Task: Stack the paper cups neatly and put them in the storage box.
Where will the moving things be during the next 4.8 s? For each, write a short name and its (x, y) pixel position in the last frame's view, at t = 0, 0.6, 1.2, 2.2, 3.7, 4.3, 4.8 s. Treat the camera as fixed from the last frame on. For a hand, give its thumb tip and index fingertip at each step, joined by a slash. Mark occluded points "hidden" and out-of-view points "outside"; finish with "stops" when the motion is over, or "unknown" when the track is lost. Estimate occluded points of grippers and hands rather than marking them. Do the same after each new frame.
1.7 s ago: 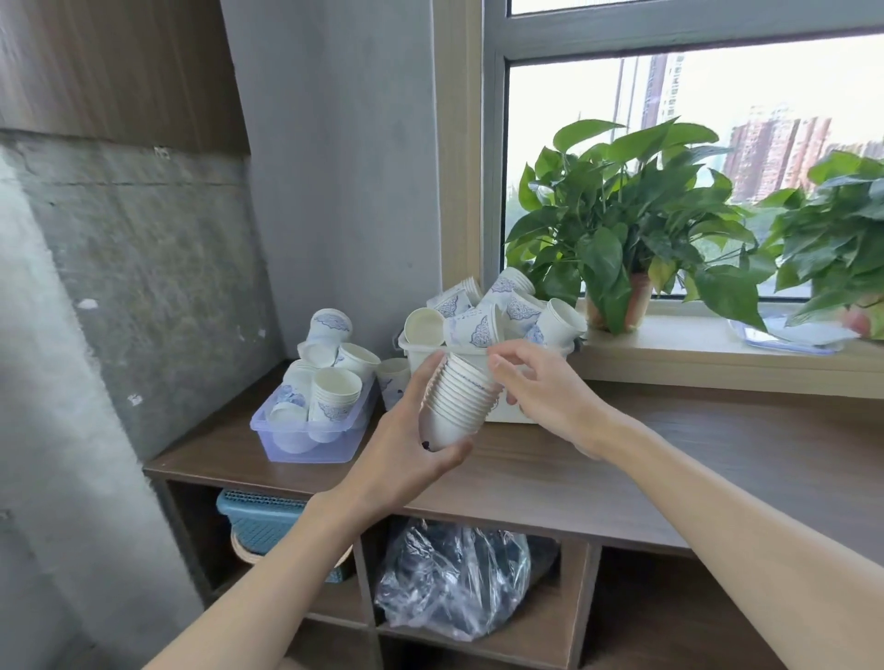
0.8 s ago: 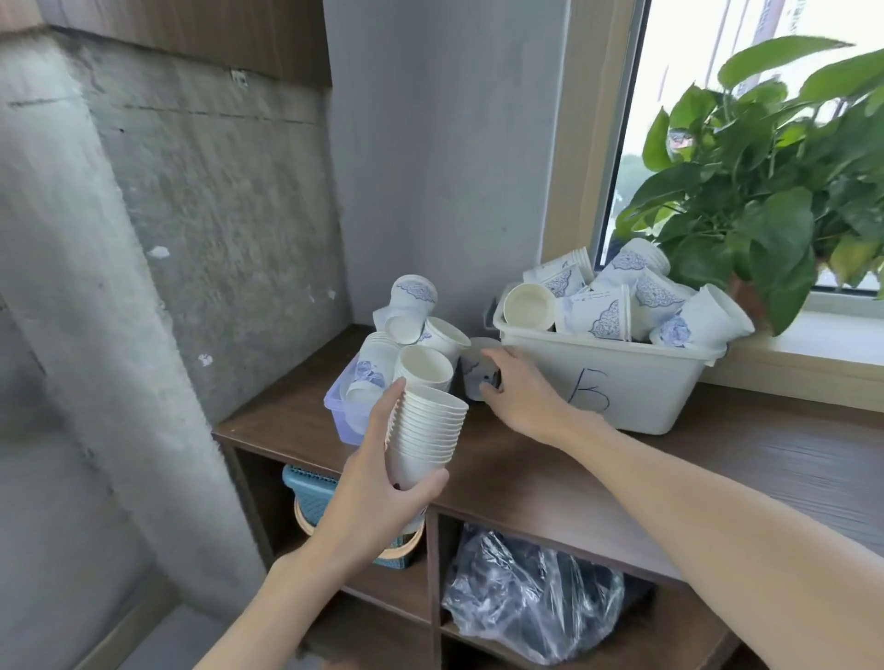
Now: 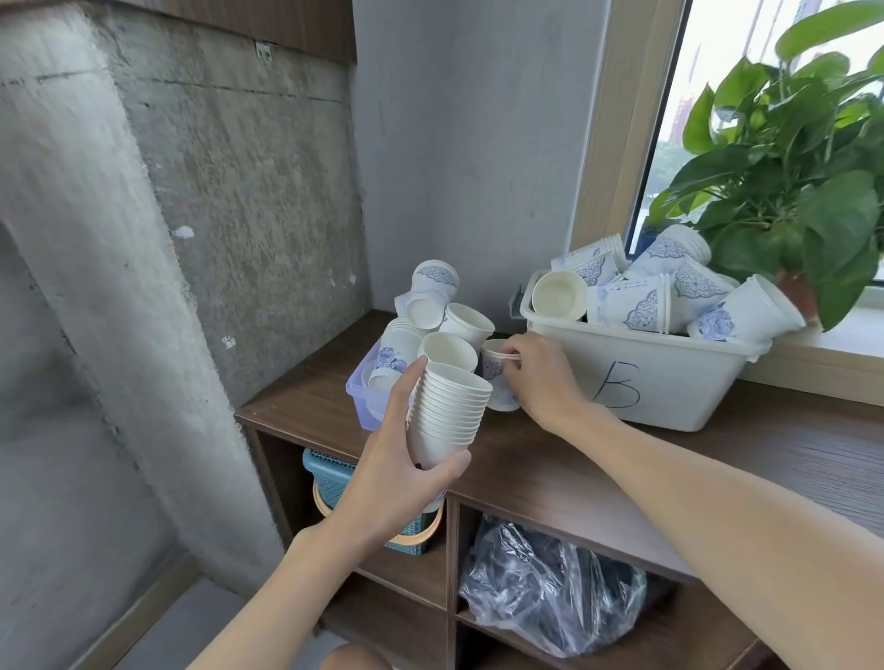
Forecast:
tall stack of paper cups: (445, 428) (498, 450) (499, 412) (351, 336) (341, 346) (387, 360) (352, 442)
blue-patterned paper cup: (500, 373) (562, 352) (518, 355) hidden hidden hidden hidden
blue-patterned paper cup: (431, 290) (431, 290) (431, 290) (399, 283) (382, 236) (393, 287) hidden
blue-patterned paper cup: (447, 355) (447, 355) (447, 355) (447, 355) (447, 355) (447, 355) (438, 372)
left hand: (463, 456)/(429, 359) (527, 476)/(485, 371) (532, 446)/(478, 331) (378, 352)/(335, 257) (371, 370)/(324, 265) (424, 391)/(342, 255) (387, 461)/(331, 355)
right hand: (517, 363)/(501, 370) (580, 338)/(573, 333) (547, 331)/(531, 343) (385, 256)/(383, 260) (371, 237)/(397, 200) (422, 256)/(396, 268) (458, 381)/(454, 364)

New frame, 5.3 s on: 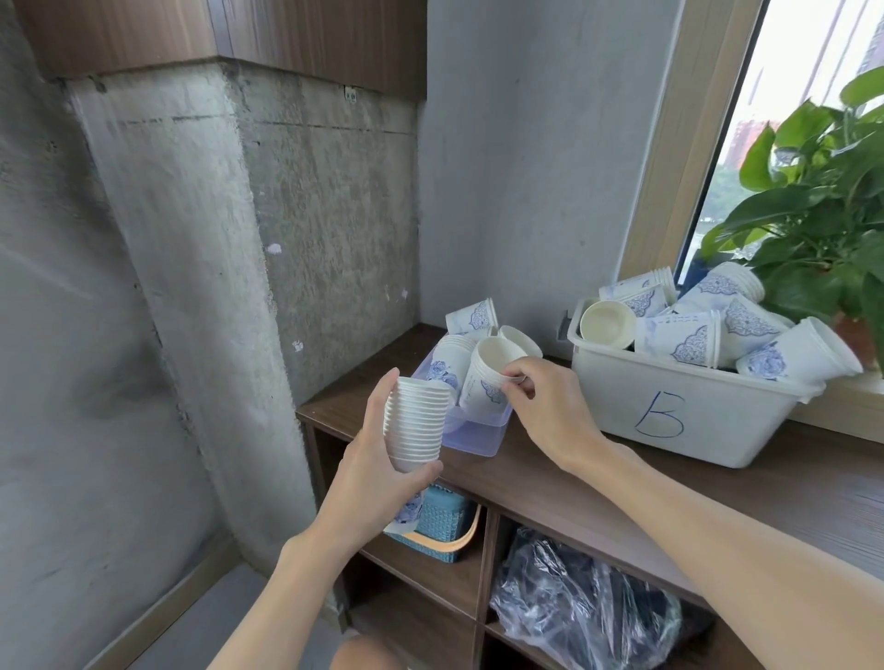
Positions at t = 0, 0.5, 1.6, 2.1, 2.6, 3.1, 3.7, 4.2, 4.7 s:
tall stack of paper cups: (413, 445) (438, 442) (434, 424) (408, 422) (424, 422) (430, 403) (408, 411) (368, 421) (376, 424)
blue-patterned paper cup: (490, 377) (485, 331) (445, 365) hidden hidden hidden hidden hidden hidden
blue-patterned paper cup: (519, 345) (519, 345) (519, 345) (497, 353) (471, 311) (454, 341) hidden hidden hidden
left hand: (441, 464)/(401, 369) (461, 470)/(434, 361) (459, 459)/(412, 340) (433, 453)/(401, 391) (451, 455)/(420, 393) (454, 448)/(423, 380) (435, 442)/(402, 361) (397, 443)/(354, 358) (403, 447)/(364, 361)
right hand: (513, 385)/(505, 384) (524, 328)/(521, 323) (468, 364)/(454, 372) (518, 368)/(531, 379) (501, 311)/(494, 319) (481, 332)/(473, 340) (462, 343)/(460, 333) (427, 368)/(456, 319) (451, 350)/(457, 350)

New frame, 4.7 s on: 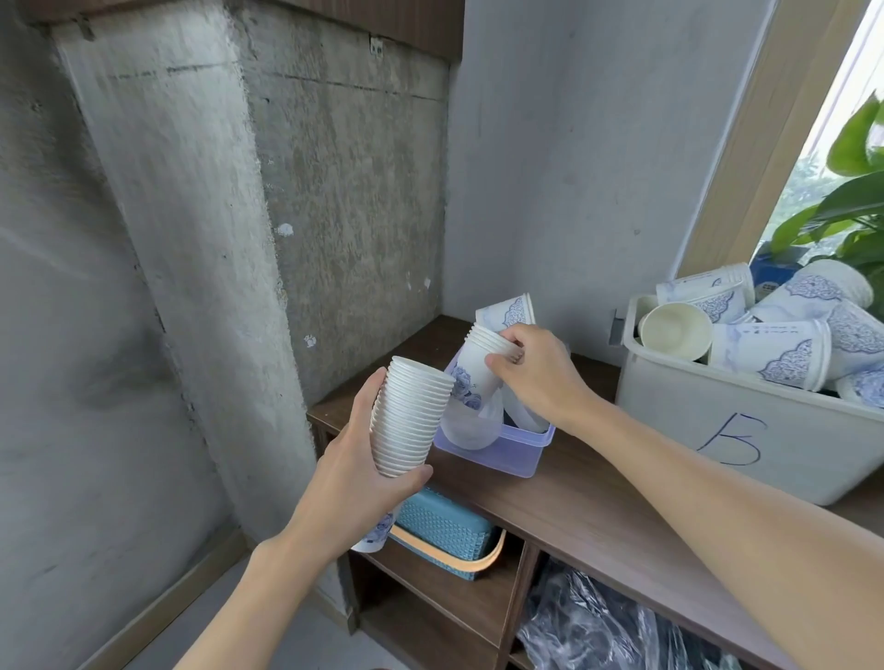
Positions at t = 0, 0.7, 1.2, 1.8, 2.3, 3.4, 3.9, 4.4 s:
tall stack of paper cups: (401, 442) (443, 432) (473, 429) (413, 412) (412, 390) (448, 415) (440, 416) (407, 417)
short stack of paper cups: (482, 363) (499, 329) (509, 344) hidden hidden hidden hidden hidden
blue-patterned paper cup: (506, 314) hidden hidden (503, 314) (502, 314) (494, 306) (475, 320) hidden
left hand: (431, 469)/(387, 367) (463, 474)/(429, 351) (496, 489)/(459, 355) (439, 451)/(404, 363) (433, 434)/(406, 345) (472, 464)/(443, 358) (465, 471)/(437, 361) (431, 463)/(399, 373)
right hand: (487, 354)/(494, 355) (510, 334)/(515, 335) (526, 311)/(509, 297) (522, 313)/(535, 301) (519, 313)/(517, 313) (524, 305)/(517, 298) (493, 308)/(483, 288) (521, 354)/(526, 337)

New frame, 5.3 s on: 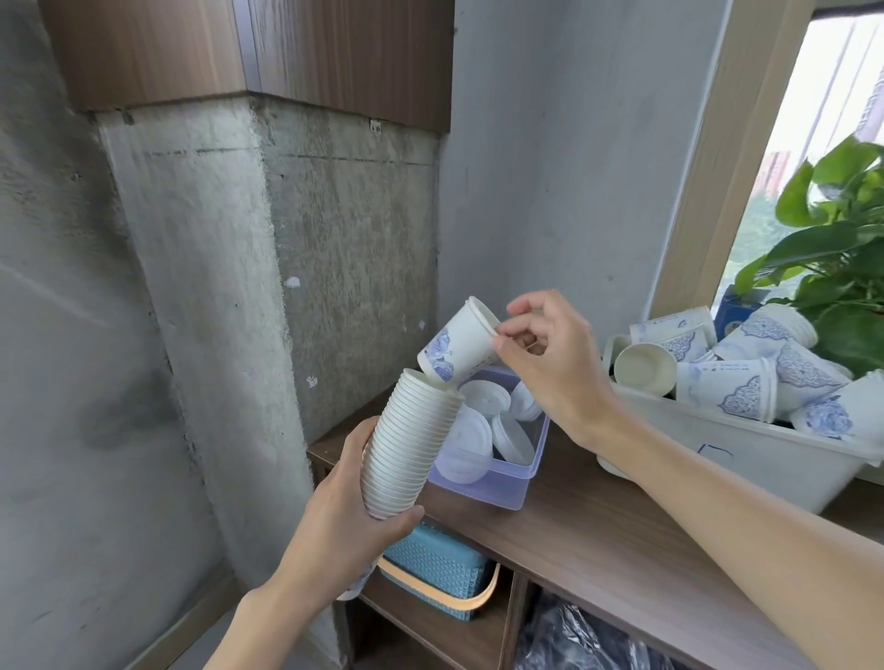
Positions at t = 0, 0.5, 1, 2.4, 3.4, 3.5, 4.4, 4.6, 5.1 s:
tall stack of paper cups: (399, 470) (410, 460) (379, 462) (406, 436) (403, 441) (399, 434) (411, 349) (443, 316) (475, 363)
blue-patterned paper cup: (460, 343) (445, 366) hidden hidden hidden hidden hidden hidden hidden
small stack of white lids: (511, 439) (511, 439) (511, 439) (524, 393) (607, 508) stops
stack of white lids: (463, 445) (463, 445) (463, 445) (463, 445) (463, 445) (463, 445) (489, 401) (548, 402) (684, 478)
left hand: (421, 514)/(393, 423) (426, 514)/(396, 414) (406, 508)/(366, 419) (435, 480)/(388, 400) (431, 482)/(388, 410) (427, 472)/(385, 402) (446, 385)/(397, 336) (483, 349)/(434, 313) (504, 396)/(453, 354)
right hand: (497, 339)/(507, 315) (477, 360)/(462, 370) (491, 374)/(486, 372) (535, 412)/(534, 410) (522, 440)/(524, 430) (488, 435)/(493, 416) (510, 399)/(525, 378) (568, 404)/(583, 386) (694, 477)/(706, 472)

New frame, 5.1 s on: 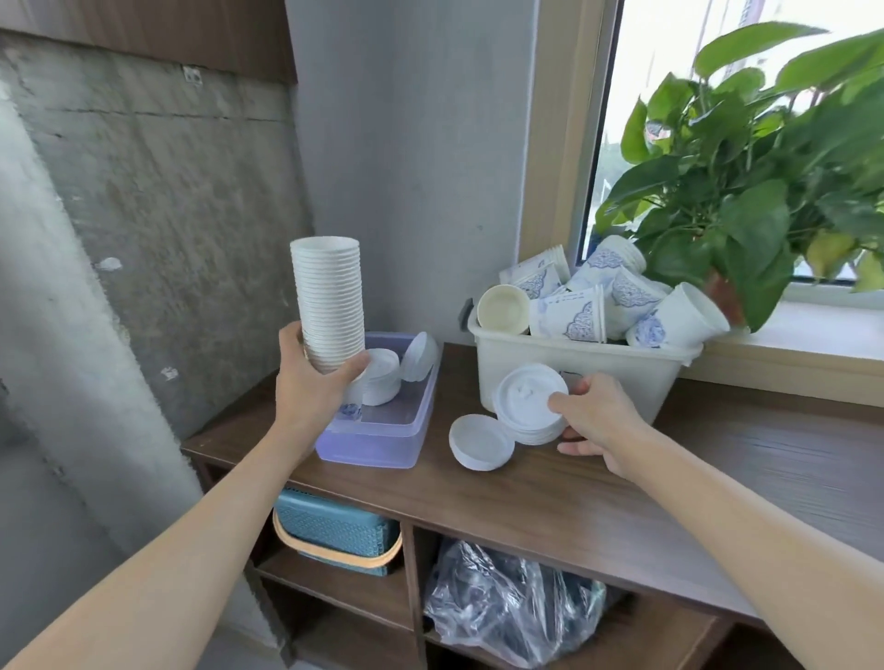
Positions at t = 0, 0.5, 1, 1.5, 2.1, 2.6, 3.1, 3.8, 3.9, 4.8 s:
tall stack of paper cups: (333, 326) (334, 357) (332, 356) (331, 355) (318, 358) (309, 348) stops
stack of white lids: (532, 403) (547, 434) (537, 437) (536, 452) stops
small stack of white lids: (418, 356) (418, 356) (418, 356) (418, 356) (418, 356) (428, 383) (434, 385) (463, 385) (470, 399) (474, 430)
left hand: (370, 355)/(314, 321) (367, 383)/(315, 355) (363, 395)/(313, 362) (354, 402)/(318, 364) (358, 410)/(304, 371) (394, 436)/(303, 367) (377, 444)/(308, 375) (412, 422)/(408, 401) (399, 418)/(408, 412) (393, 419)/(384, 434)
right hand: (549, 402)/(561, 395) (563, 433)/(575, 430) (527, 401)/(547, 380) (394, 431)/(394, 392) (365, 438)/(379, 429) (444, 380)/(424, 366) (451, 370)/(435, 374) (491, 381)/(478, 391) (498, 395)/(485, 408) (487, 417)/(486, 431)

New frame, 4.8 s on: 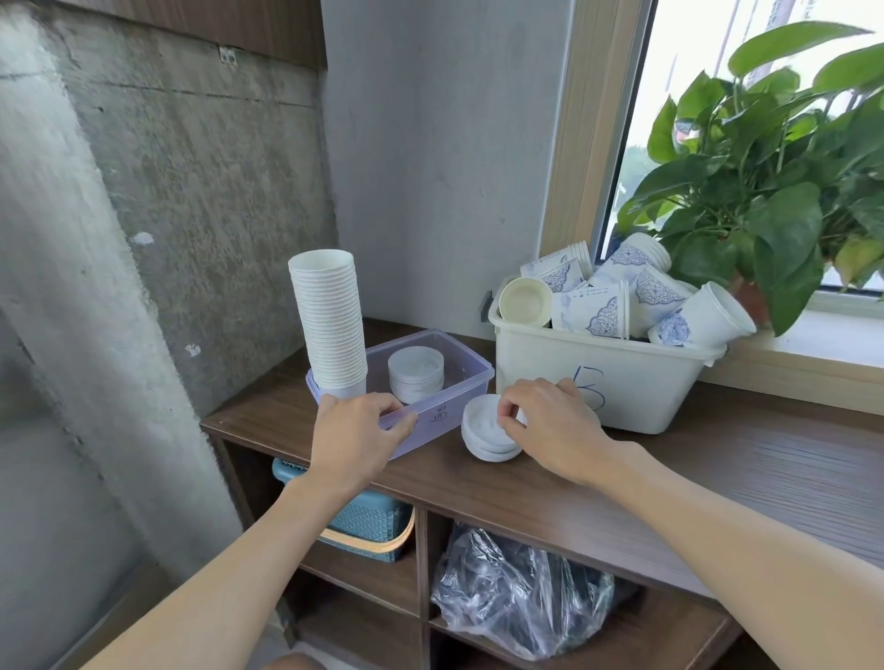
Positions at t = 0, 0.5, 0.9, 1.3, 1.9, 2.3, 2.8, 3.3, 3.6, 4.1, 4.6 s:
stack of white lids: (416, 373) (416, 373) (405, 369) (405, 369) (425, 343) (507, 374) (579, 402) (571, 405) (568, 405) (571, 407) (599, 410)
left hand: (412, 405)/(402, 419) (401, 402)/(393, 419) (392, 404)/(390, 416) (392, 405)/(388, 417) (392, 405)/(403, 403) (396, 403)/(406, 390) (431, 406)/(438, 374) (438, 410)/(443, 381) (455, 422)/(459, 391) (501, 466)/(500, 443) (506, 453)/(513, 451)
right hand: (505, 407)/(504, 421) (426, 365)/(428, 353) (402, 392)/(407, 343) (398, 402)/(408, 366) (419, 375)/(434, 336) (498, 406)/(512, 365) (558, 430)/(581, 391) (548, 429)/(573, 392) (542, 436)/(567, 396) (544, 442)/(565, 399) (571, 446)/(590, 402)

